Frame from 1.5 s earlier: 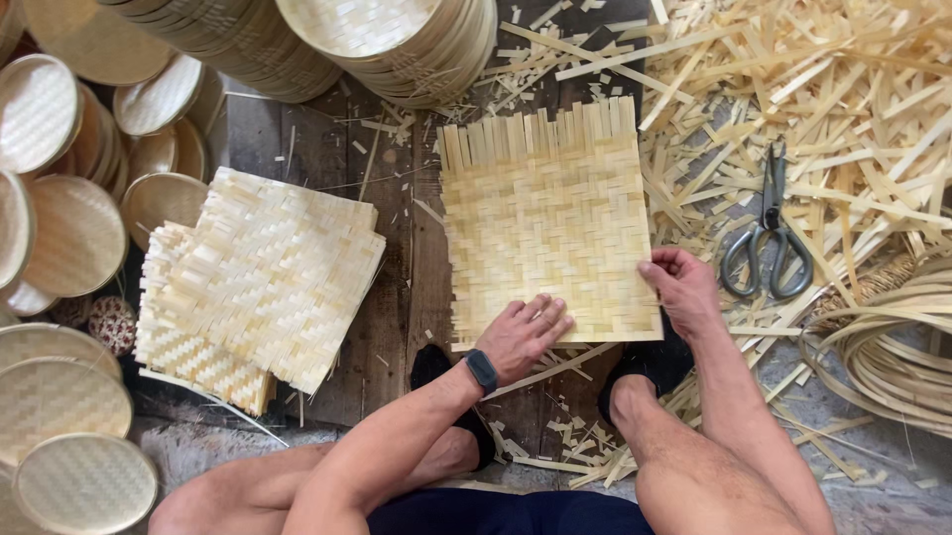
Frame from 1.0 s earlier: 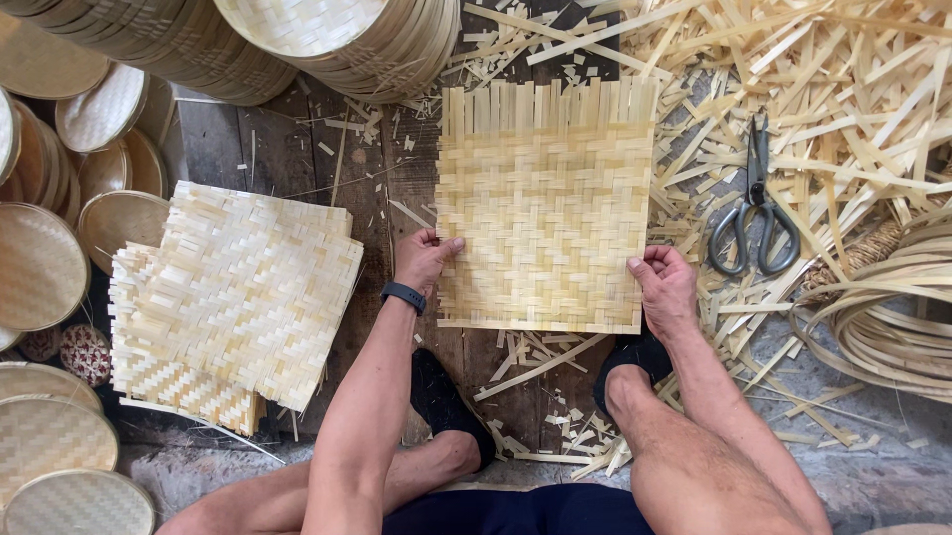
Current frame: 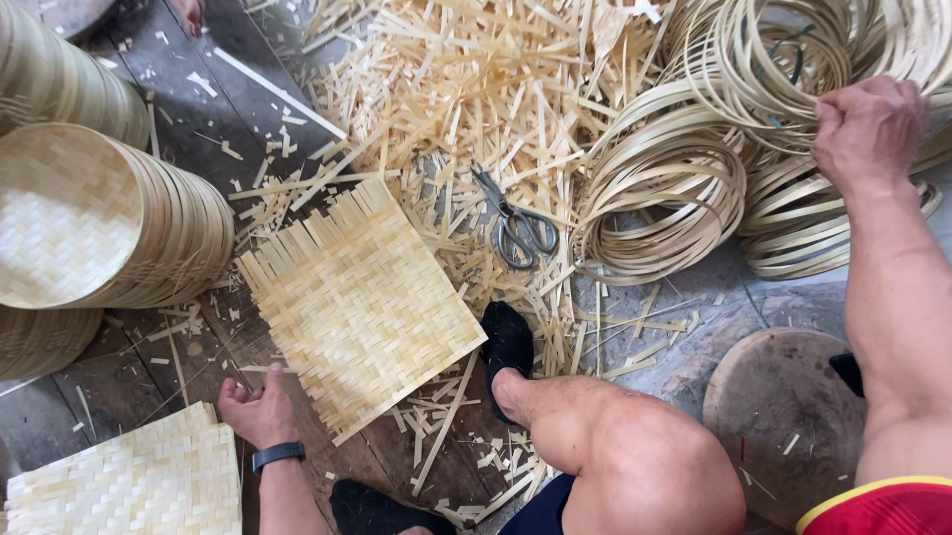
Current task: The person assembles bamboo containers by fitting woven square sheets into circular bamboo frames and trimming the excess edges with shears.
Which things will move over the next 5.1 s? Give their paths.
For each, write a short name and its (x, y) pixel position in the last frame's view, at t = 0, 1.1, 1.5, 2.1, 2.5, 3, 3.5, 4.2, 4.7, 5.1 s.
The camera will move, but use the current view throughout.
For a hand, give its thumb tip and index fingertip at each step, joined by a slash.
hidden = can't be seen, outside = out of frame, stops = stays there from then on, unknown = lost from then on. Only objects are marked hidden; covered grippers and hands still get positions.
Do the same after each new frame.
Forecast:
circular bamboo hoop: hidden (450, 382) (467, 450) (368, 341) (382, 370) (352, 329) (354, 313) (383, 303) stops
left hand: (277, 367)/(231, 381) (314, 366)/(356, 346) (290, 351)/(354, 401) (212, 379)/(243, 393) (256, 356)/(266, 393) (230, 356)/(252, 385) (251, 356)/(267, 353) (325, 343)/(312, 339) (323, 343)/(313, 338) (327, 346)/(318, 344)
right hand: (831, 121)/(831, 115) (362, 333)/(361, 308) (362, 402)/(353, 401) (429, 223)/(423, 257) (415, 259)/(428, 301) (423, 235)/(438, 275) (424, 265)/(426, 255) (440, 267)/(443, 255) stops

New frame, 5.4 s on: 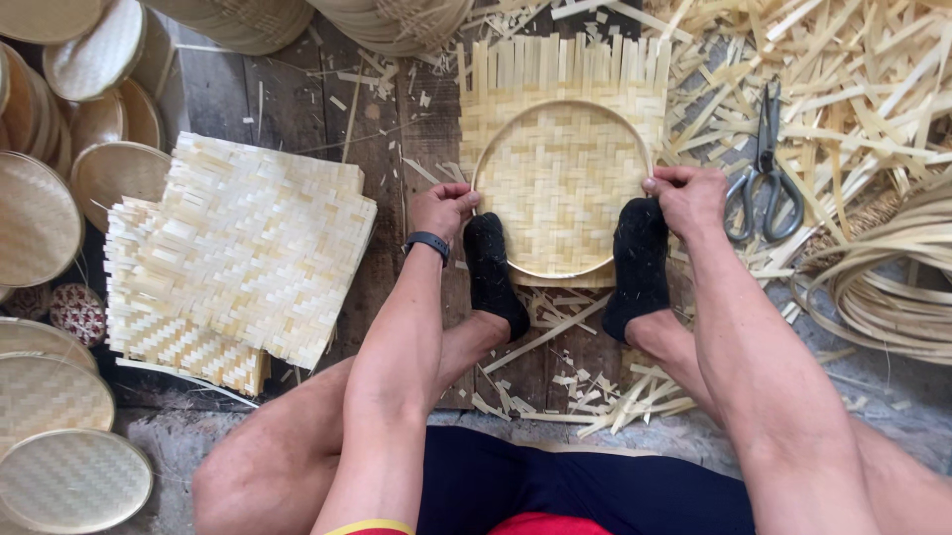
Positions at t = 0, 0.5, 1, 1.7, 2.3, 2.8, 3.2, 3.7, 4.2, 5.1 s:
square woven bamboo sheet: (562, 166) (570, 157) (573, 173) (570, 170) (563, 201) (559, 200) (550, 207) (613, 121) (535, 220) (548, 203)
circular bamboo hoop: (562, 189) (573, 180) (569, 193) (570, 189) (562, 206) (559, 203) (550, 208) (605, 150) (534, 220) (545, 206)
round wooden mold block: hidden hidden hidden hidden hidden hidden hidden (574, 164) (534, 219) (546, 207)
dark metal shears: (766, 171) (766, 171) (766, 171) (766, 171) (766, 171) (766, 171) (766, 171) (766, 171) (739, 178) (840, 219)
left hand: (475, 195)/(468, 189) (551, 120)/(549, 100) (561, 109)/(556, 107) (559, 102)/(560, 95) (562, 115)/(543, 134) (547, 103)/(534, 120) (510, 117)/(500, 157) (579, 172)/(546, 135) (488, 258)/(488, 232) (579, 259)/(544, 167)
right hand: (649, 183)/(657, 172) (517, 271)/(524, 208) (517, 274)/(524, 222) (523, 256)/(531, 219) (602, 108)/(605, 111) (615, 116)/(610, 153) (619, 121)/(610, 165) (896, 192)/(911, 206) (718, 233)/(766, 213) (802, 224)/(804, 236)

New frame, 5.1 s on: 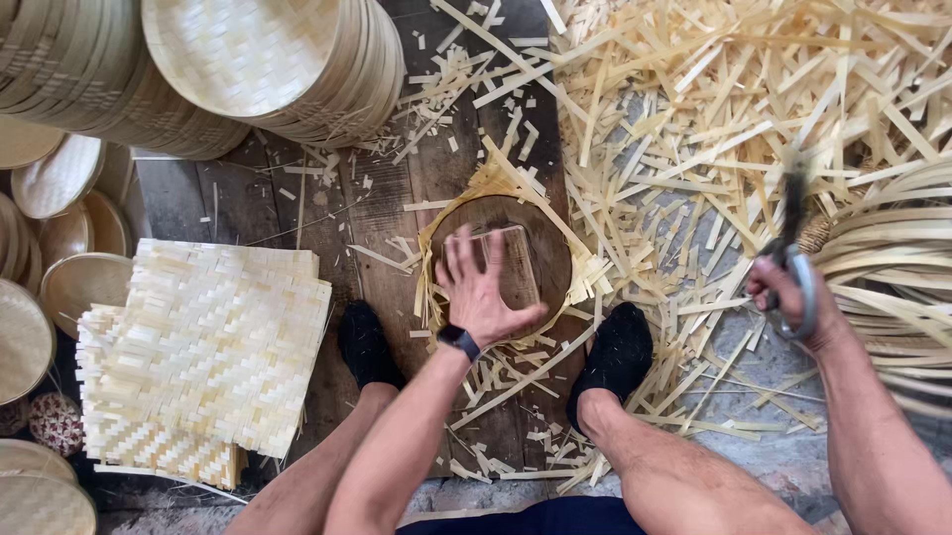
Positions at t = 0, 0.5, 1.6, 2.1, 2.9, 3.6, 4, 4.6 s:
square woven bamboo sheet: (503, 265) (512, 271) (519, 279) (518, 283) (523, 281) (520, 280) stops
circular bamboo hoop: (500, 267) (511, 273) (522, 278) (519, 283) (523, 281) (523, 279) (523, 280) (515, 284)
round wooden mold block: (501, 267) (513, 272) (524, 277) (519, 278) (524, 279) (523, 277) (524, 279) (514, 279)
dark metal shears: (788, 256) (625, 280) (630, 248) (628, 250) (626, 243) (616, 242) (595, 226) (613, 227)
left hand: (541, 313)/(492, 233) (543, 304)/(498, 231) (529, 327)/(547, 246) (559, 292)/(477, 239) (538, 327)/(539, 239) (566, 304)/(507, 230) (555, 326)/(533, 235) (546, 292)/(485, 230)
right hand: (754, 263)/(760, 273) (617, 291)/(650, 270) (640, 250)/(668, 251) (641, 252)/(662, 239) (641, 240)/(661, 235) (631, 230)/(641, 227) (623, 231)/(637, 228) (637, 237)/(661, 239)

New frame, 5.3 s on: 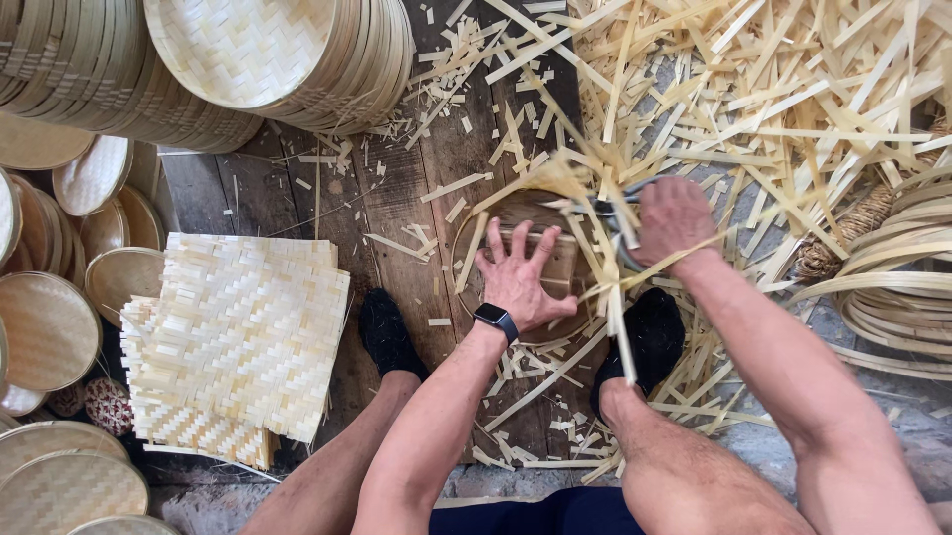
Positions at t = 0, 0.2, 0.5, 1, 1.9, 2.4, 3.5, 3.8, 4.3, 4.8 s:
circular bamboo hoop: (533, 267) (528, 268) (529, 272) (530, 270) (533, 271) (534, 270) (581, 247) (577, 253) (576, 257) (585, 221)
round wooden mold block: (533, 265) (530, 268) (529, 271) (531, 269) (537, 270) (550, 268) (583, 311) stops
dark metal shears: (613, 210) (623, 212) (615, 210) (610, 211) (614, 218) (738, 144) (801, 132) stops
left hand: (571, 309)/(556, 230) (555, 319)/(562, 243) (546, 330)/(569, 260) (560, 324)/(538, 219) (536, 334)/(564, 235) (553, 342)/(562, 238) (593, 167)/(579, 162) (595, 180)/(584, 174) (517, 215)/(517, 216) (529, 239)/(544, 247)
right hand: (648, 223)/(667, 212) (661, 213)/(671, 209) (651, 221)/(655, 203) (652, 214)/(667, 212) (634, 241)/(670, 214) (712, 173)/(752, 169) (635, 226)/(644, 220) (642, 234)/(651, 233) (654, 253)/(659, 256) (666, 248)/(663, 252)

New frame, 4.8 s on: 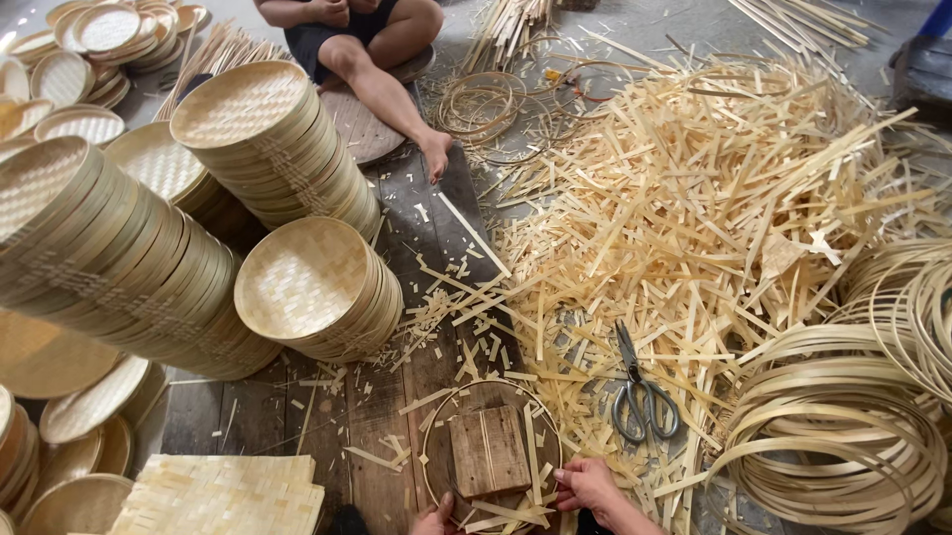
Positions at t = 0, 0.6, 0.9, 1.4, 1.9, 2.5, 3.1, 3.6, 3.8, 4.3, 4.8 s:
square woven bamboo sheet: hidden hidden hidden (507, 410) (518, 413) (500, 404) (404, 441) (406, 429) (443, 436) (448, 424) (461, 406)
circular bamboo hoop: (492, 453) (491, 445) (482, 435) (510, 407) (518, 413) (500, 404) (404, 441) (406, 429) (443, 436) (448, 424) (461, 406)
round wooden mold block: (489, 452) (489, 452) (487, 431) (539, 416) (506, 414) (447, 405) (479, 401) (446, 390) (468, 408) (438, 422) (438, 422)
left hand: (448, 474)/(461, 485) (480, 481)/(484, 482) (453, 480)/(441, 452) (483, 427)/(473, 402) (504, 432)/(489, 401) (488, 415)/(472, 403) (357, 411)/(363, 413) (316, 440)/(335, 440) (358, 437)/(374, 435) (518, 405)/(481, 378) (461, 500)/(472, 471)
right hand: (555, 470)/(555, 476) (548, 467)/(555, 468) (528, 452)/(564, 402) (512, 440)/(566, 408) (521, 449)/(536, 417) (493, 463)/(531, 415) (546, 470)/(530, 442) (533, 442)/(510, 446) (529, 465)/(521, 479) (529, 476)/(533, 478) (529, 475)/(531, 474)

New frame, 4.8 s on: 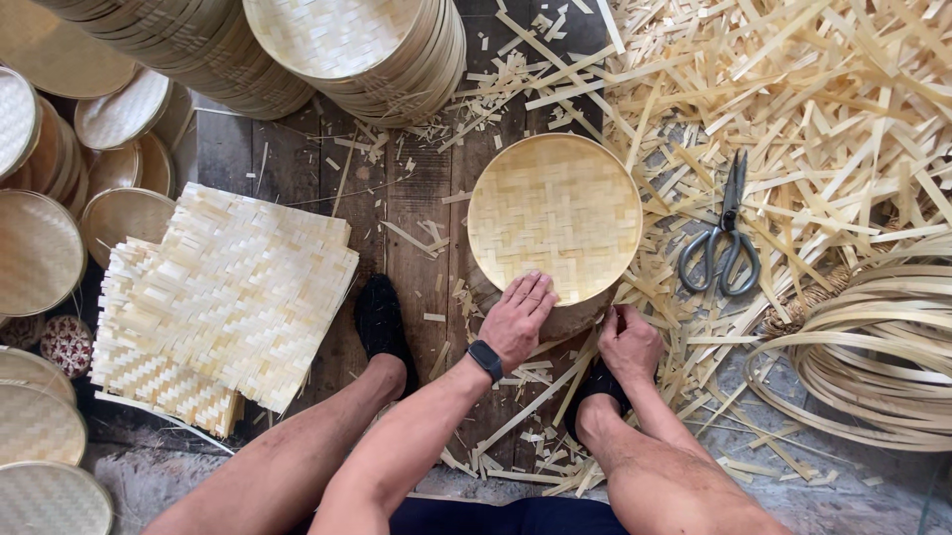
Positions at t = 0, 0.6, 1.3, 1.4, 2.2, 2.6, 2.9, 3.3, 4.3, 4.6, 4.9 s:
square woven bamboo sheet: (555, 220) (553, 225) (553, 231) (554, 229) outside outside outside outside stops
circular bamboo hoop: (555, 220) (553, 225) (553, 231) (554, 229) outside outside outside outside stops
square woven bamboo sheet: (238, 296) (238, 296) (238, 296) (238, 296) (238, 296) (238, 296) (238, 296) (238, 296) (238, 288) (377, 235) (558, 264)
left hand: (533, 314)/(552, 291) (489, 186)/(474, 172) (492, 189)/(485, 179) (502, 207)/(488, 179) (378, 82)/(399, 70) (349, 72)/(368, 55) (351, 73)/(366, 52) (371, 165)/(345, 119) (284, 286)/(283, 292) (375, 275)/(377, 279) (547, 366)/(569, 334)
right hand: (611, 309)/(613, 307) (613, 304)/(612, 311) (609, 306)/(611, 312) (610, 306)/(611, 311) (612, 304)/(615, 307) (612, 302)/(615, 303) (611, 302)/(614, 302) (611, 302)/(614, 305) (616, 305)/(619, 304) (618, 297)/(617, 299) (644, 286)/(629, 288)

